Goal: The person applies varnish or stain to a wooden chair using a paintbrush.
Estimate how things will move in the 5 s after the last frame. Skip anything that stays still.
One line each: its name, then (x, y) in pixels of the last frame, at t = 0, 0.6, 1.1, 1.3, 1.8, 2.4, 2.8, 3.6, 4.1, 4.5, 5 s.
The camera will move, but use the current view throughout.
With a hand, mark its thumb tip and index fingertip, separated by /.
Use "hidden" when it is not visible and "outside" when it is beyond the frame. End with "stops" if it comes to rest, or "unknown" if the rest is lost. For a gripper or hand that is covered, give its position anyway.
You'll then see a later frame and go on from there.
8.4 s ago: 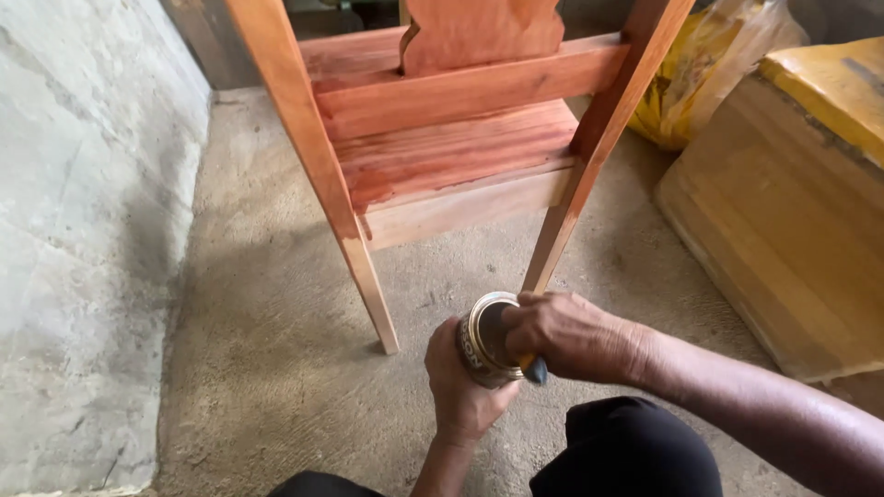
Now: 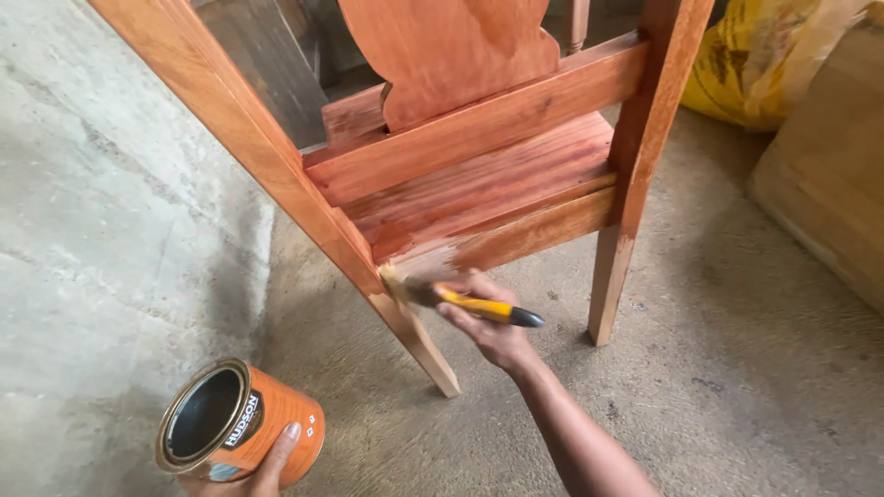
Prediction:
paintbrush with yellow handle: (461, 300) (456, 291) (483, 280) (502, 298) (468, 287) (471, 326) (504, 319) (508, 315) (470, 311) (473, 306) (456, 305)
orange varnish can: (240, 424) (224, 433) (230, 433) (218, 437) (209, 447) (207, 456) (207, 458) (207, 459) (214, 450) (231, 434) (223, 435)
left hand: (284, 428)/(206, 402) (279, 441)/(252, 410) (280, 437)/(220, 402) (272, 437)/(195, 415) (269, 447)/(177, 436) (266, 452)/(169, 445) (266, 455)/(167, 449) (266, 459)/(168, 452) (273, 451)/(188, 428) (282, 436)/(202, 410) (278, 442)/(202, 417)
right hand: (451, 304)/(453, 291) (435, 300)/(450, 294) (456, 279)/(461, 271) (477, 274)/(489, 274) (447, 292)/(452, 288) (451, 315)/(458, 314) (480, 310)/(491, 310) (492, 302)/(498, 305) (451, 316)/(454, 312) (451, 306)/(456, 302) (440, 307)/(444, 306)

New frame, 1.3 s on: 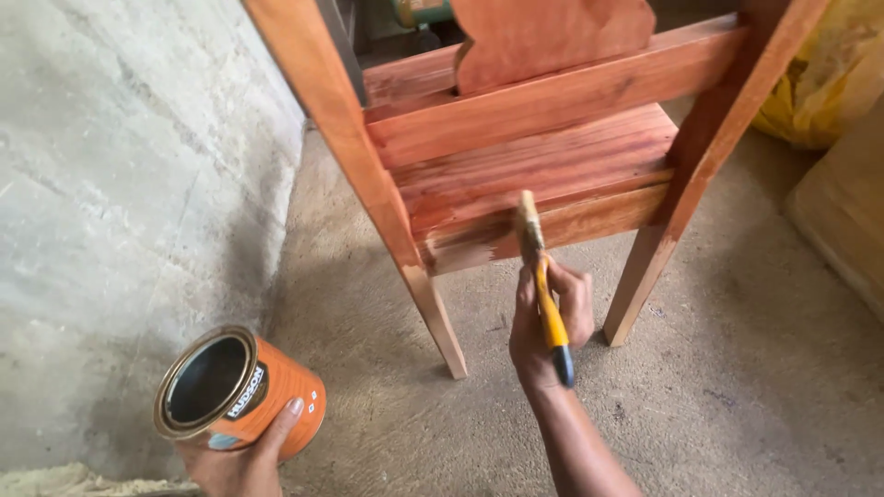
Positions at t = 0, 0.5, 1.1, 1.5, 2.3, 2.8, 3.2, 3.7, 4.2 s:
paintbrush with yellow handle: (544, 290) (506, 274) (503, 314) (539, 312) (542, 308) (503, 300) (509, 295) (491, 291) (452, 334)
orange varnish can: (240, 393) (231, 402) (229, 411) (229, 414) (228, 414) (237, 407) (256, 392) (246, 392) (247, 390)
left hand: (294, 400)/(219, 369) (290, 410)/(199, 388) (287, 414)/(191, 396) (287, 418)/(189, 399) (287, 421)/(190, 402) (295, 415)/(214, 381) (305, 401)/(228, 365) (300, 406)/(227, 372) (305, 399)/(216, 377)
right hand: (521, 262)/(534, 263) (484, 277)/(489, 273) (483, 301)/(490, 301) (515, 299)/(526, 301) (527, 293)/(532, 297) (483, 302)/(486, 298) (487, 291)/(491, 288) (475, 291)/(478, 290) (455, 330)/(436, 324)

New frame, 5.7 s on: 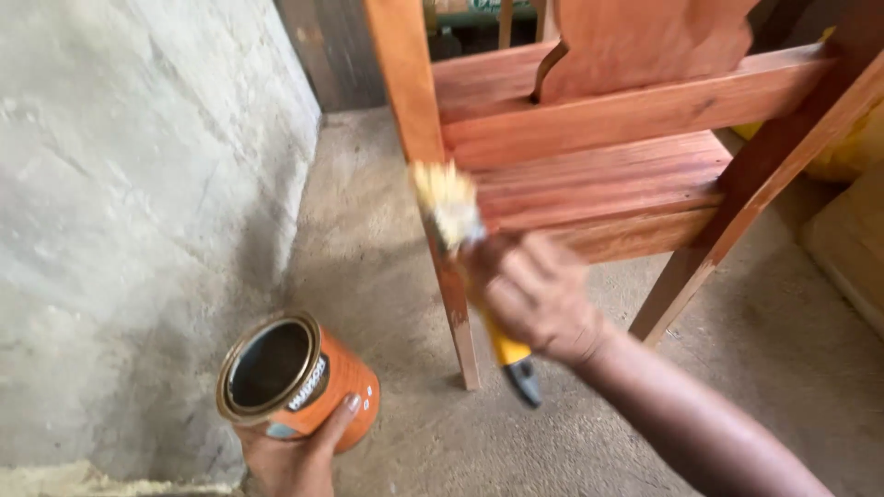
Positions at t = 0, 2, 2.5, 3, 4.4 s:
paintbrush with yellow handle: (479, 283) (511, 310) (522, 319) (502, 345) (440, 423)
orange varnish can: (298, 382) hidden (272, 397) (277, 398) (414, 444)
right hand: (473, 262)/(461, 258) (504, 305)/(499, 305) (503, 323)/(504, 318) (501, 336)/(496, 341) (427, 444)/(428, 420)

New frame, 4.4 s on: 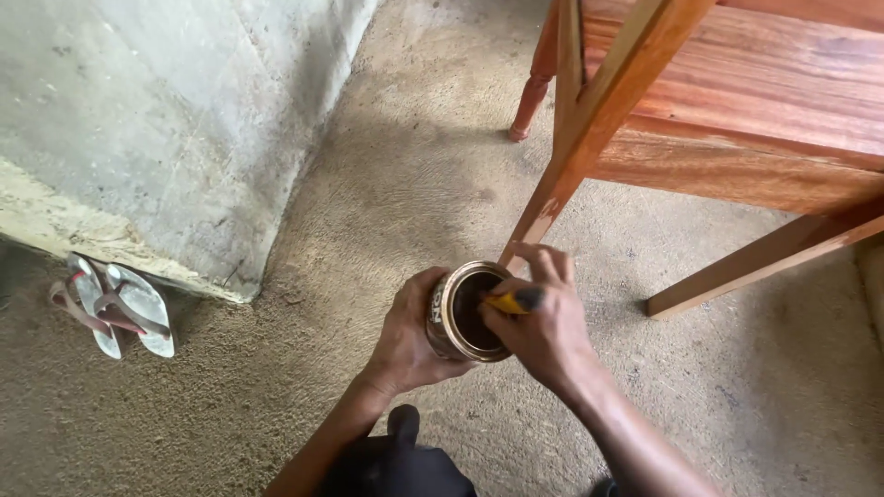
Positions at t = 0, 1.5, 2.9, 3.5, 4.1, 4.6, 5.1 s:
paintbrush with yellow handle: (508, 301) (612, 286) (595, 240) (559, 254) (579, 258) (573, 262) (559, 277)
orange varnish can: (470, 313) (452, 299) (405, 298) (391, 295) (388, 297) (385, 296) (379, 301)
left hand: (482, 362)/(442, 269) (471, 343)/(430, 271) (431, 336)/(407, 267) (417, 334)/(390, 272) (419, 333)/(388, 271) (413, 333)/(385, 271) (408, 337)/(384, 276)
right hand: (489, 316)/(496, 295) (602, 285)/(602, 287) (603, 232)/(590, 231) (566, 246)/(557, 251) (572, 249)/(566, 254) (569, 254)/(568, 255) (559, 266)/(553, 272)

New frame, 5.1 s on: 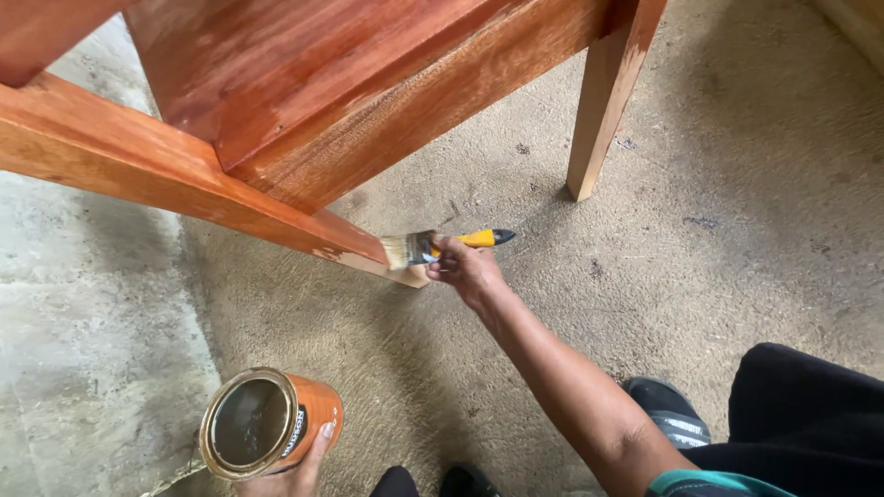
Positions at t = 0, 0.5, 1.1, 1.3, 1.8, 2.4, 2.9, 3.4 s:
paintbrush with yellow handle: (445, 244) (453, 231) (448, 239) (454, 246) (455, 259) (458, 257) (456, 262) (461, 267)
left hand: (325, 429)/(263, 396) (326, 426)/(265, 397) (328, 428)/(276, 397) (328, 429)/(280, 399) (326, 431)/(282, 403) (329, 422)/(284, 392) (327, 415)/(276, 390) (322, 419)/(265, 394)
right hand: (436, 237)/(438, 243) (440, 230)/(439, 229) (434, 246)/(438, 246) (441, 240)/(445, 244) (443, 263)/(447, 257) (449, 253)/(453, 253) (446, 262)/(452, 258) (448, 272)/(454, 267)

